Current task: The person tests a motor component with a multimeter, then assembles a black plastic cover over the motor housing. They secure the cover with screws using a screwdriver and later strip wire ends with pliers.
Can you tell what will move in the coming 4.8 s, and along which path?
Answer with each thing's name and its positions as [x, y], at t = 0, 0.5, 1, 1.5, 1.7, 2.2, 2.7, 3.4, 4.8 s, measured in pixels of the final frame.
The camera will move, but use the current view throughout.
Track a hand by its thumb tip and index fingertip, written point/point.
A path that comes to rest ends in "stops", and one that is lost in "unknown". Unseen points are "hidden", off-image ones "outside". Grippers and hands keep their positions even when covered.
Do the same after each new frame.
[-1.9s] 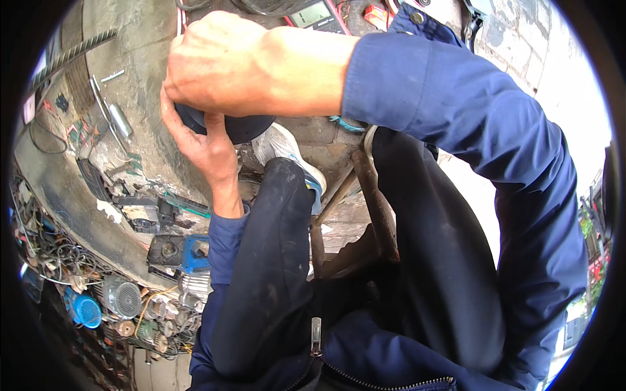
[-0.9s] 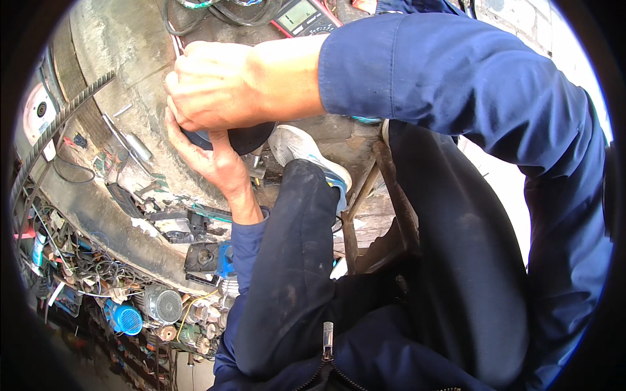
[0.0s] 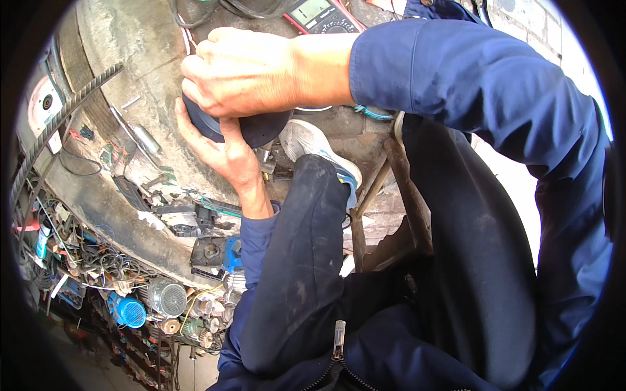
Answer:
round black plastic motor cover with brass center: [240, 113] [236, 104] [248, 93] [250, 92] [253, 89] [249, 87] [243, 83] [243, 85] [254, 83]
small silver screw: hidden hidden [236, 78] [237, 76] [241, 72] [238, 71] hidden hidden [242, 63]
right hand: [221, 94]/[215, 80] [235, 97]/[224, 83] [404, 14]/[408, 13] [404, 26]/[402, 17] [404, 16]/[405, 11] [253, 93]/[247, 89] [247, 91]/[236, 92] [248, 88]/[240, 82] [350, 14]/[353, 10]

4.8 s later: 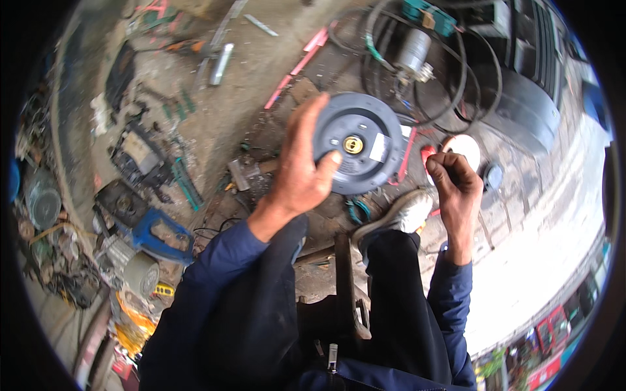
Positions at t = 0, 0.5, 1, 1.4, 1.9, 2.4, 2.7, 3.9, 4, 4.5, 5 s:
small silver screw: hidden hidden hidden hidden hidden hidden [398, 174] hidden hidden hidden [358, 160]
left hand: [330, 152]/[319, 97] [328, 147]/[311, 95] [326, 137]/[315, 98] stops
right hand: [429, 165]/[430, 164] [420, 176]/[422, 175] [419, 162]/[425, 165] [423, 167]/[427, 169] [418, 164]/[425, 164] [423, 161]/[426, 163] [406, 182]/[407, 178] [369, 160]/[375, 154] [368, 160]/[375, 155] [362, 160]/[370, 161] [446, 208]/[443, 209]

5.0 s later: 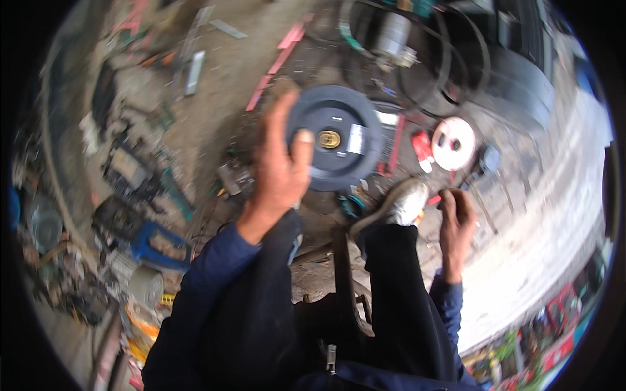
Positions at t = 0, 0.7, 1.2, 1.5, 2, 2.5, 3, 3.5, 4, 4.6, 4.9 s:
orange and black screwdriver: hidden [419, 220] [511, 231] [450, 221] [443, 204] [429, 206] [381, 208] [392, 211] [386, 201] [382, 194] [384, 199]
right hand: [442, 196]/[439, 197] [411, 227]/[427, 215] [528, 259]/[553, 246] [471, 268]/[527, 251] [468, 248]/[522, 228] [447, 249]/[496, 243] [411, 255]/[424, 260] [427, 249]/[444, 220] [427, 250]/[457, 187] [429, 227]/[453, 176] [436, 240]/[433, 184]

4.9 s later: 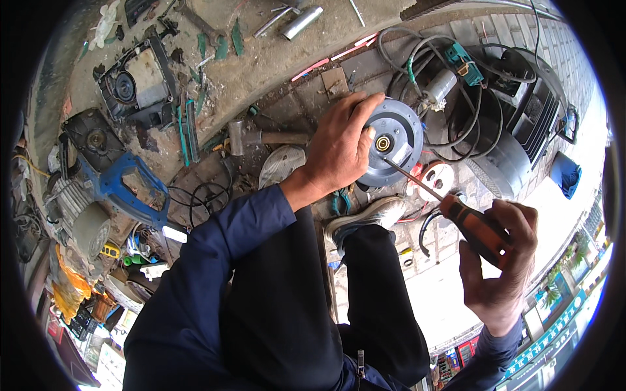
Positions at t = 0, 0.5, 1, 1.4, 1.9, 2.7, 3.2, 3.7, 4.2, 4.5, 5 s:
orange and black screwdriver: [451, 206] [450, 209] [449, 205] [449, 206] [451, 206] [452, 204] [450, 204] [455, 198] [463, 189] [459, 183] [455, 184]
right hand: [467, 239]/[496, 206] [456, 245]/[495, 215] [460, 234]/[501, 212] [460, 238]/[496, 205] [444, 248]/[501, 207] [464, 244]/[494, 208] [450, 238]/[497, 210] [467, 225]/[510, 192] [483, 225]/[515, 200] [480, 215]/[511, 192] [475, 218]/[505, 197]

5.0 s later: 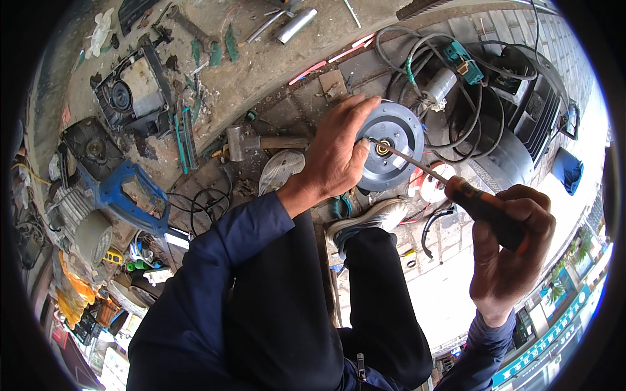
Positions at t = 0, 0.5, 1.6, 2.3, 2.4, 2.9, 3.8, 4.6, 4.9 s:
orange and black screwdriver: [456, 189] [446, 188] [441, 181] [441, 183] [440, 183] [440, 188] [445, 186] [440, 191] [442, 192]
right hand: [477, 224]/[507, 202] [469, 223]/[489, 212] [461, 214]/[499, 175] [451, 232]/[487, 177] [458, 229]/[495, 172] [446, 235]/[490, 181] [452, 221]/[512, 177] [443, 235]/[491, 185] [452, 223]/[504, 185]

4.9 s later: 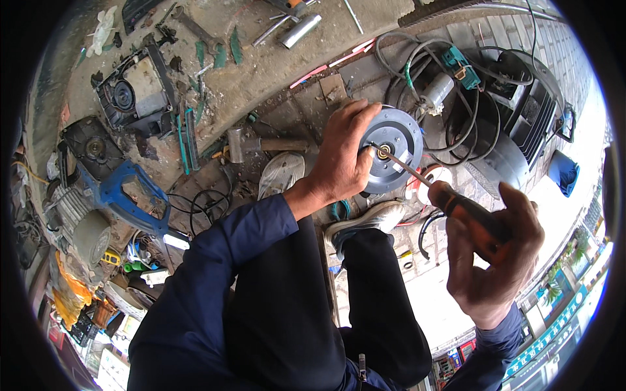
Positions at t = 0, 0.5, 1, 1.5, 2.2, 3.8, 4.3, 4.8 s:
orange and black screwdriver: [440, 194] [442, 196] [438, 200] [459, 198] [467, 192] [475, 186] [473, 180] [474, 181]
right hand: [450, 224]/[499, 187] [443, 237]/[495, 196] [447, 236]/[484, 205] [479, 234]/[507, 204] [486, 225]/[508, 205] [495, 211]/[514, 187] [499, 198]/[526, 178] unknown

